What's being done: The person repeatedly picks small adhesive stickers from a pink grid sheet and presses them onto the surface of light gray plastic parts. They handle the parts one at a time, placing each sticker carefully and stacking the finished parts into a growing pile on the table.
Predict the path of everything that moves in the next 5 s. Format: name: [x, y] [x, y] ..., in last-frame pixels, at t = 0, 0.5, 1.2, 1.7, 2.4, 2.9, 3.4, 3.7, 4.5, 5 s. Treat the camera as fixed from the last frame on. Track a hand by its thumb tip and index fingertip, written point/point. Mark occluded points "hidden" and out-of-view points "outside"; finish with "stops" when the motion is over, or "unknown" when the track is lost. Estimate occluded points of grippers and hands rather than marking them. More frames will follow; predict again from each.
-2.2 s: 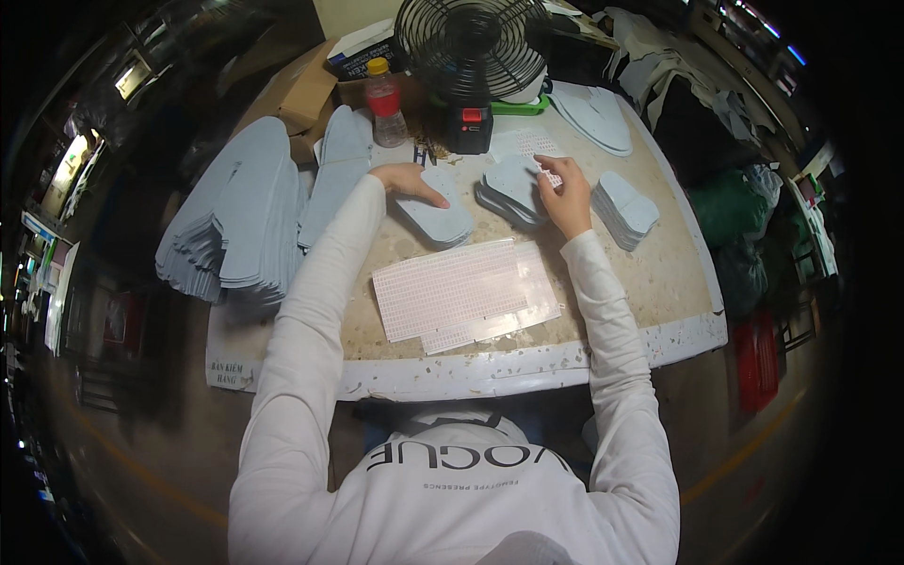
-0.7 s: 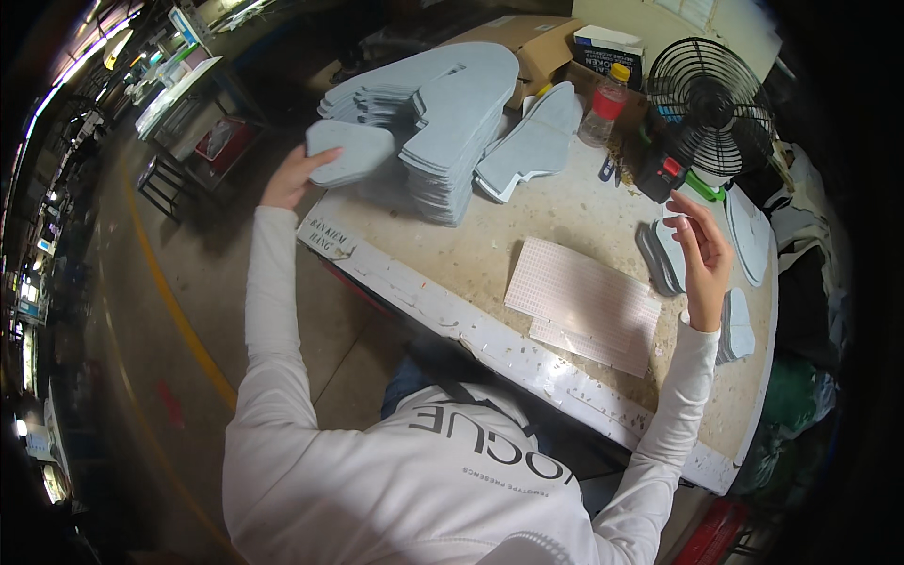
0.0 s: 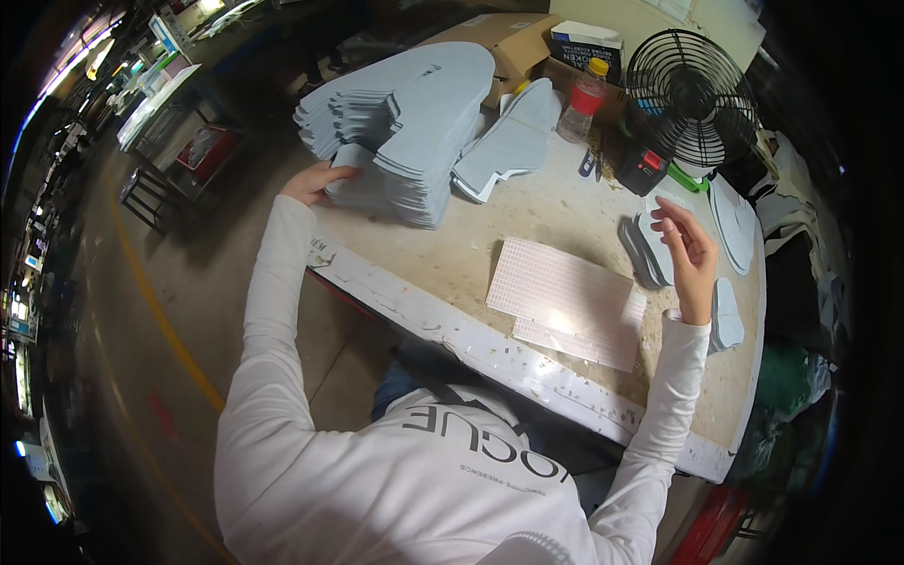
stack of small gray pieces: [647, 249] [647, 246] [638, 226] [624, 198] [600, 210] [598, 211] [595, 211] [578, 188] [573, 193] [585, 201]
left hand: [353, 169]/[357, 169] [415, 172]/[399, 160] [639, 241]/[627, 221] [612, 181]/[624, 194] [582, 226]/[588, 187] [587, 230]/[597, 171] [584, 232]/[595, 179] [559, 212]/[566, 160] [547, 216]/[552, 166] [566, 222]/[572, 174]
right hand: [661, 221]/[656, 199] [655, 237]/[670, 245] [629, 232]/[661, 219] [638, 198]/[644, 179] [659, 190]/[646, 183] [647, 196]/[621, 192] [638, 195]/[608, 193] [630, 190]/[629, 187] [601, 158]/[606, 161] [647, 175]/[639, 166]

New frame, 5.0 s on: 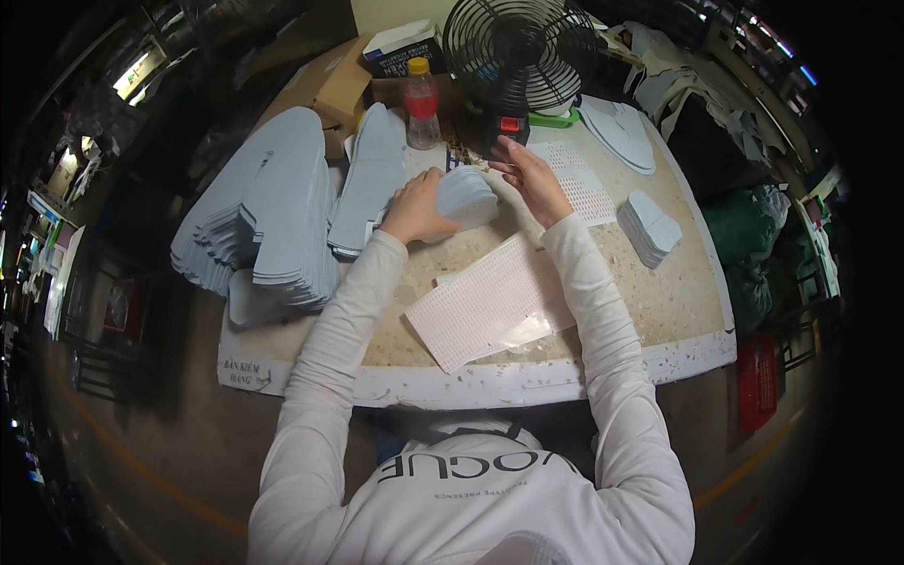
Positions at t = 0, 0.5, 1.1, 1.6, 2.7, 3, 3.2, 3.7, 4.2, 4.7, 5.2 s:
stack of small gray pieces: [465, 198] [457, 202] [457, 154] [494, 226] [468, 202] [476, 199] [480, 204] [463, 209] [506, 175] [654, 211] [660, 211]
left hand: [457, 227]/[441, 180] [445, 233]/[430, 189] [441, 169]/[465, 159] [485, 209]/[487, 205] [458, 234]/[450, 191] [476, 230]/[464, 186] [475, 232]/[458, 188] [450, 241]/[443, 203] [446, 182]/[442, 154] [466, 168]/[469, 164] [422, 306]/[412, 292]
right hand: [510, 143]/[500, 136] [491, 161]/[480, 157] [535, 152]/[482, 130] [518, 247]/[491, 199] [472, 212]/[465, 179] [483, 212]/[471, 175] [472, 229]/[468, 179] [474, 222]/[465, 188] [510, 175]/[523, 137] [679, 194]/[672, 205] [624, 195]/[625, 182]

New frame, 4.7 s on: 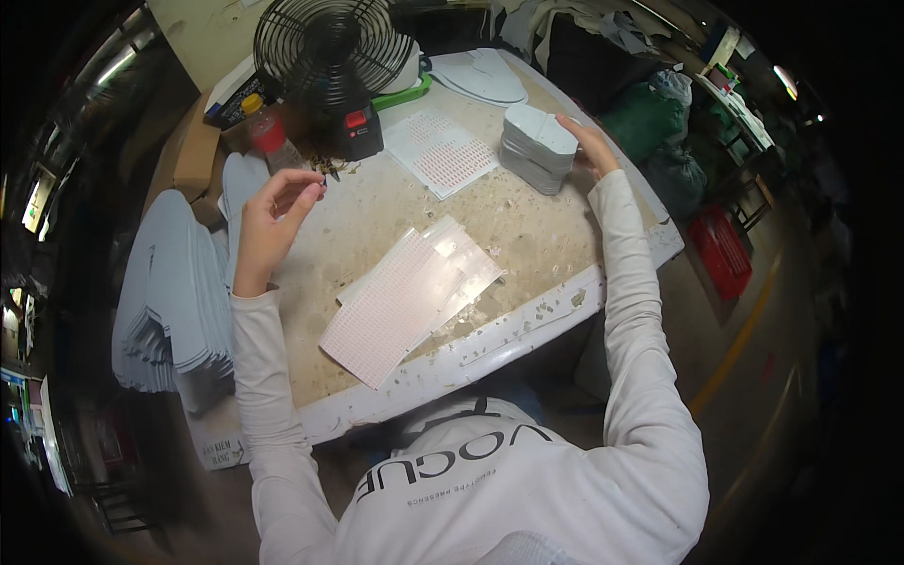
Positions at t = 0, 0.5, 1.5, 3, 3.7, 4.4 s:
pink grid sticker sheet: [391, 307] [398, 309] [302, 202] stops
pink grid sticker sheet: [460, 263] [460, 263] [419, 274] [503, 203] [499, 213] [550, 213]
stack of large gray U-shaped pieces: [162, 282] [162, 282] [162, 282] [166, 269] [114, 369] [403, 288]
left hand: [314, 185]/[318, 179] [338, 328]/[325, 319] [133, 230]/[127, 244] [160, 216]/[154, 220] [60, 392]/[20, 350] [404, 221]/[376, 210]
right hand: [556, 112]/[556, 125] [493, 137]/[491, 123] [452, 227]/[450, 213] [565, 189]/[562, 193] [560, 192]/[558, 194] [604, 202]/[600, 197]

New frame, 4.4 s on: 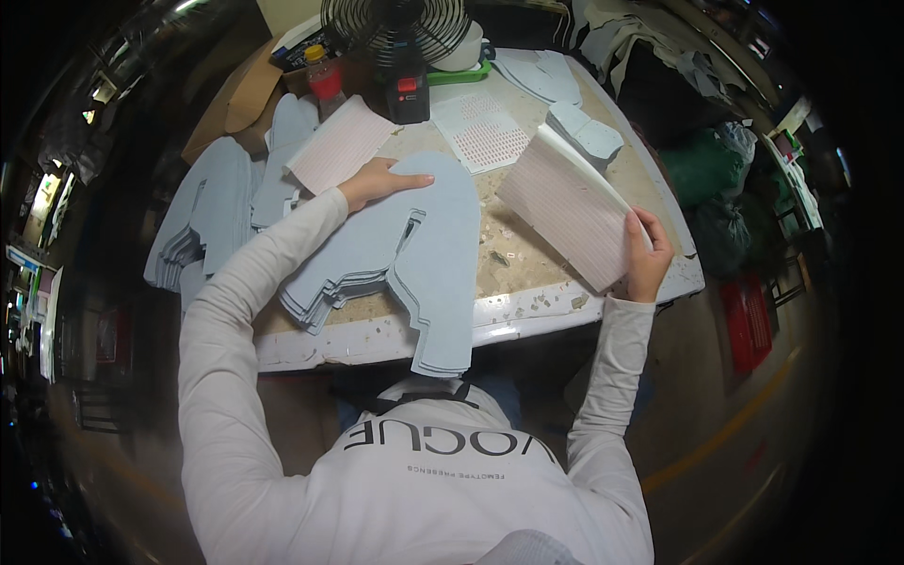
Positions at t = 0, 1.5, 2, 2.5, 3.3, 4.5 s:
pink grid sticker sheet: [568, 206] [465, 220] [457, 219] [457, 220] [458, 220] [351, 158]
stack of large gray U-shaped pieces: [412, 247] [381, 227] stops
left hand: [430, 187]/[408, 174] [423, 187]/[424, 190] [420, 184]/[422, 188] [419, 184]/[423, 189] [421, 187]/[427, 192] [383, 163]/[380, 141]
right hand: [628, 212]/[626, 208] [457, 175]/[451, 166] [449, 176]/[450, 167] [443, 178]/[438, 161] [438, 180]/[425, 135] [444, 186]/[446, 179]

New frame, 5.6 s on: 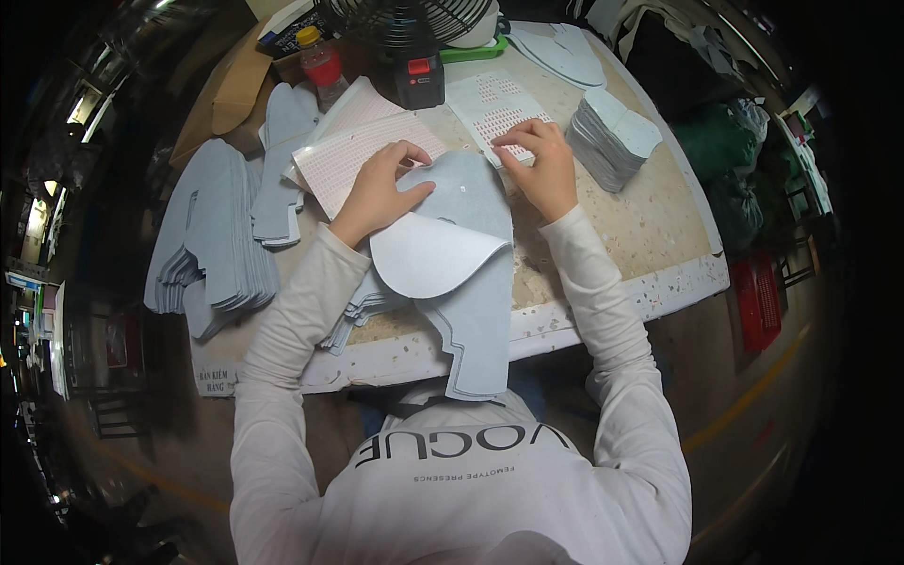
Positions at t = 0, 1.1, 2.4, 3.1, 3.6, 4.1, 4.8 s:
left hand: [432, 185]/[425, 162] [426, 187]/[422, 185] [417, 193]/[414, 183] [416, 200]/[418, 179] [420, 198]/[421, 184] [431, 198]/[432, 191] [424, 185]/[416, 173]
right hand: [500, 153]/[498, 144] [461, 195]/[450, 166] [460, 202]/[447, 169] [474, 192]/[445, 143] [504, 156]/[502, 111] [487, 174]/[484, 121] [504, 149]/[482, 147]

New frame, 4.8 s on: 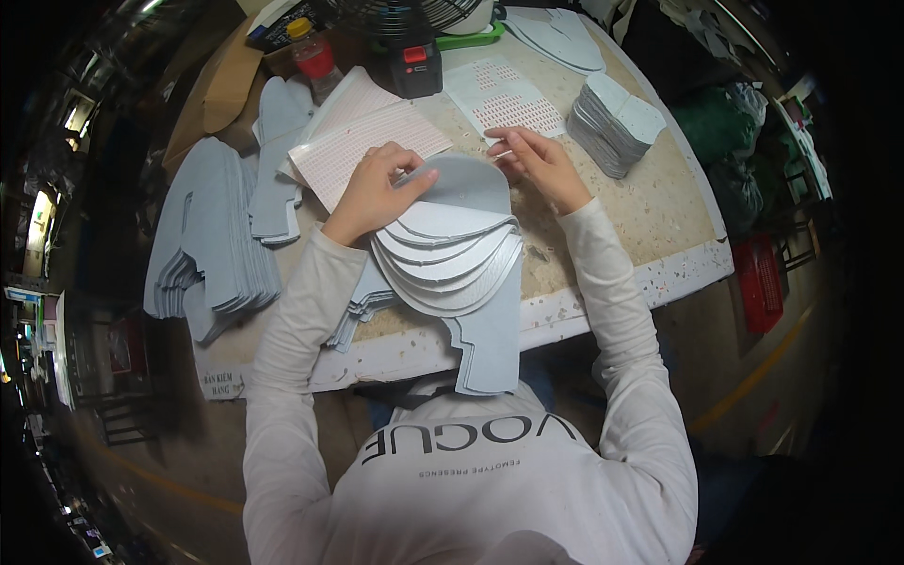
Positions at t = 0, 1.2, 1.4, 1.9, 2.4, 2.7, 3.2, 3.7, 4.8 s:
pink grid sticker sheet: [362, 145] [370, 145] [372, 149] [423, 128] [467, 211] [473, 211] [480, 208] [346, 127] [367, 139]
stack of large gray U-shaped pieces: [445, 251] [420, 281] [420, 281] [420, 281] [420, 281] [420, 281] [420, 281] [420, 281] [426, 265]
thin stack of gray U-shaped pieces: hidden [547, 214] [651, 225] [631, 253] stops
left hand: [425, 176]/[416, 163] [313, 163]/[288, 141] [306, 168]/[285, 160] [333, 133]/[327, 133] [388, 175]/[395, 179] [390, 179]/[397, 181] [393, 181]/[398, 180] [312, 150]/[294, 132] [434, 189]/[431, 195]
right hand: [506, 137]/[484, 135] [601, 188]/[609, 165] [694, 213]/[700, 200] [637, 147]/[630, 131] [409, 173]/[405, 161] [409, 175]/[407, 163] [403, 180]/[382, 151] [456, 173]/[453, 164] [485, 146]/[487, 141]

